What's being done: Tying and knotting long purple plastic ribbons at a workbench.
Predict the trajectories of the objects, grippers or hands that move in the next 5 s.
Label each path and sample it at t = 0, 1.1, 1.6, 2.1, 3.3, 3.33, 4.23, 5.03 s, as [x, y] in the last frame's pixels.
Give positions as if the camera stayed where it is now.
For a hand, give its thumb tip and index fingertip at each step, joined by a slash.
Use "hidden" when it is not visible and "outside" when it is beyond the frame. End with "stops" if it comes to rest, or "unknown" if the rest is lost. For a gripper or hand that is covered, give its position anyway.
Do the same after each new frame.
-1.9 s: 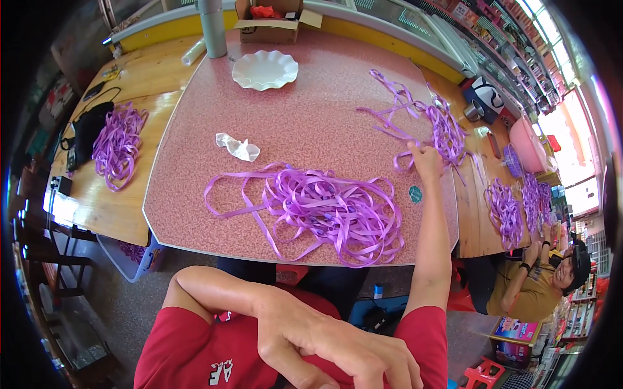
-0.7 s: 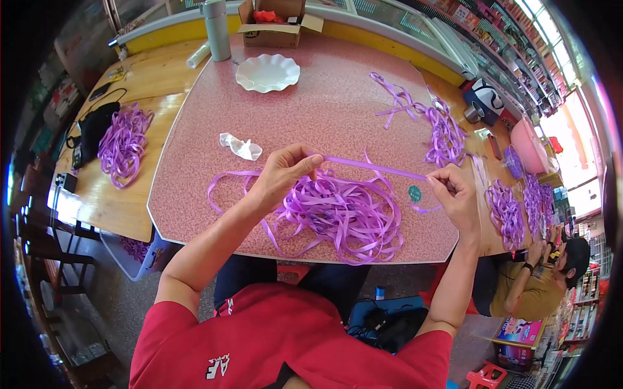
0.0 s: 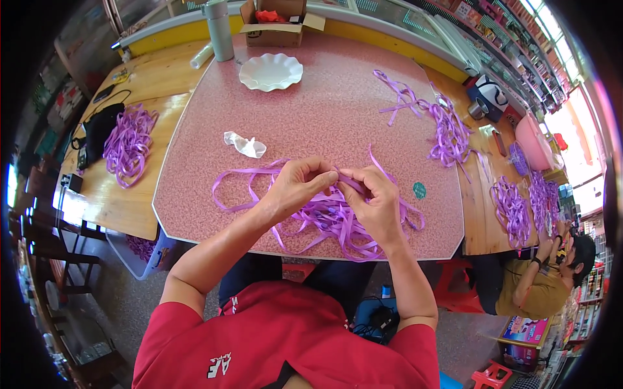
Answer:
left hand: [336, 175]/[337, 180] [339, 186]/[342, 178] [329, 183]/[331, 185] [336, 191]/[342, 184] [337, 179]/[337, 174] [337, 178]/[339, 175] stops
right hand: [343, 188]/[346, 173] [355, 185]/[355, 180] [365, 184]/[365, 178] [351, 180]/[347, 180] [348, 184]/[353, 177] [348, 183]/[352, 176] [354, 174]/[352, 172] [352, 177]/[350, 174]

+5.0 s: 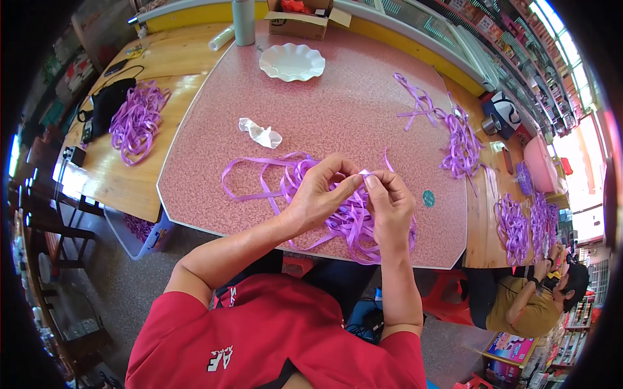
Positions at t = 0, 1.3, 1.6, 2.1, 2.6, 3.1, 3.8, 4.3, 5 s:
long purple plastic ribbon: [365, 174] [363, 181] [362, 181] [359, 182] [357, 181] [355, 182] [336, 203] [499, 215] [401, 184]
left hand: [358, 176]/[357, 174] [353, 183]/[352, 175] [354, 187]/[351, 178] [353, 187]/[347, 180] [353, 187]/[345, 180] [348, 181]/[346, 176] [322, 205]/[322, 198] [415, 201]/[429, 176] [330, 151]/[328, 155]
right hand: [369, 179]/[368, 176] [366, 187]/[363, 181] [365, 188]/[366, 183] [364, 190]/[365, 182] [360, 189]/[362, 181] [363, 193]/[364, 186] [352, 210]/[352, 208] [553, 198]/[544, 180] [515, 221]/[510, 210]

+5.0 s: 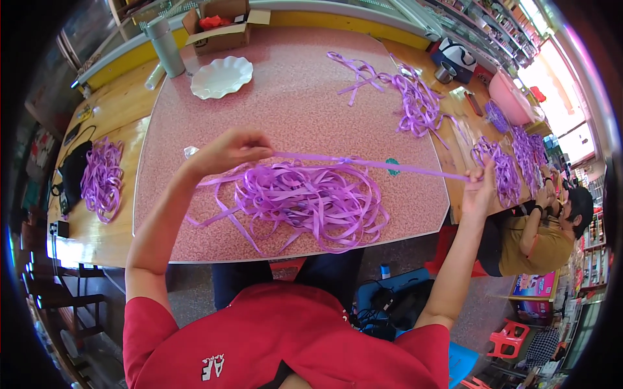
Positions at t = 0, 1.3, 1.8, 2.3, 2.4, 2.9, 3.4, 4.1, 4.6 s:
long purple plastic ribbon: [355, 162] [268, 181] [278, 177] [282, 184] [280, 186] [278, 175] [289, 174] stops
left hand: [271, 153]/[272, 157] [263, 180]/[269, 187] [272, 189]/[271, 175] [276, 194]/[277, 183] [274, 194]/[274, 185] [256, 176]/[259, 178] [281, 194]/[283, 187] [278, 177]/[280, 173] [281, 179]/[283, 175]
right hand: [495, 164]/[486, 154] [274, 186]/[270, 176] [285, 183]/[283, 178] [285, 189]/[285, 188] [285, 191]/[285, 191] [291, 180]/[290, 177] [292, 175]/[289, 181] [291, 185]/[289, 179] [293, 182]/[294, 177]

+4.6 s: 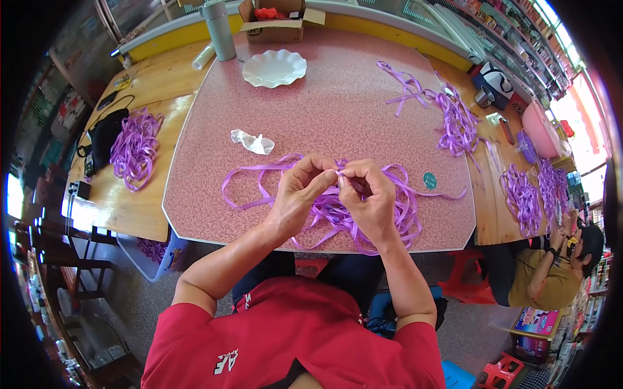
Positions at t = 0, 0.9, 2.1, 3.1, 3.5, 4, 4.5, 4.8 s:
long purple plastic ribbon: [339, 174] [344, 170] [346, 169] [348, 176] [352, 178] [352, 181] [349, 189] [329, 194]
left hand: [332, 174]/[334, 171] [340, 172]/[335, 164] [344, 175]/[339, 163] [342, 182]/[340, 172] [344, 186]/[344, 176] [345, 188]/[345, 180] [341, 197]/[351, 179] [317, 200]/[314, 198]
right hand: [342, 179]/[344, 174] [353, 168]/[347, 170] [358, 167]/[351, 169] [357, 183]/[356, 175] [360, 185]/[360, 176] [358, 186]/[357, 181] [356, 188]/[356, 186] [344, 193]/[348, 194]

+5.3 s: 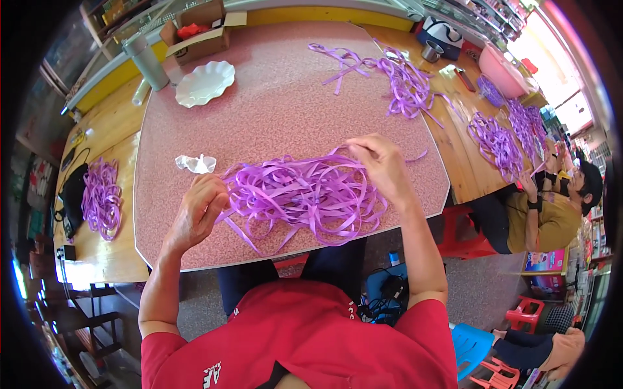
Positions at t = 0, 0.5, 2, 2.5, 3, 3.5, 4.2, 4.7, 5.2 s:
long purple plastic ribbon: [287, 163] [272, 189] [293, 198] [288, 179] [268, 152] [286, 153] [312, 184] [327, 182] [315, 145]
left hand: [227, 197]/[223, 203] [216, 185]/[224, 198] [297, 202]/[303, 175] [234, 188]/[238, 193] [133, 159]/[137, 173] [196, 162]/[202, 158] [334, 181]/[372, 179] [314, 173]/[349, 165] [196, 126]/[209, 115]
right hand: [351, 151]/[347, 148] [329, 198]/[318, 191] [301, 194]/[296, 190] [340, 175]/[339, 177] [406, 161]/[405, 162] [396, 166]/[392, 168] [342, 210]/[346, 194] [351, 198]/[355, 183] [442, 181]/[433, 165]

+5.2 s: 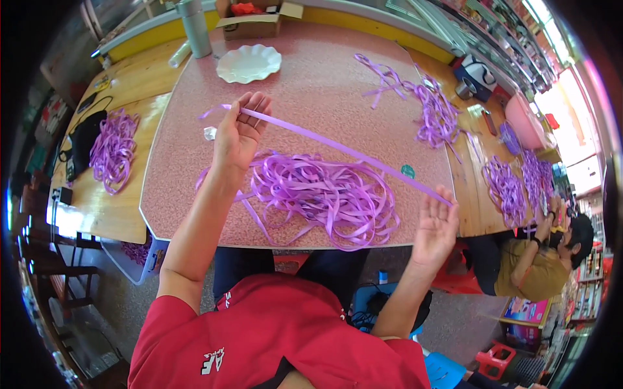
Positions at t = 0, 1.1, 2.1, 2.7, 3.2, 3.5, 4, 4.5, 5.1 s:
long purple plastic ribbon: [350, 152] [334, 169] [342, 182] [343, 187] [343, 188] [345, 189] [342, 188] [345, 186] hidden
left hand: [234, 102]/[250, 95] [332, 177]/[332, 178] [330, 185]/[332, 181] [333, 193]/[339, 184] [336, 194]/[336, 189] [337, 197]/[336, 187] [334, 193]/[336, 185] [336, 189]/[338, 186] [314, 183]/[319, 164]
right hand: [455, 212]/[450, 196] [347, 177]/[344, 161] [346, 191]/[353, 178] [351, 192]/[350, 181] [351, 191]/[351, 183] [350, 192]/[350, 185] [344, 194]/[348, 180] [348, 195]/[349, 187] [429, 140]/[434, 138]

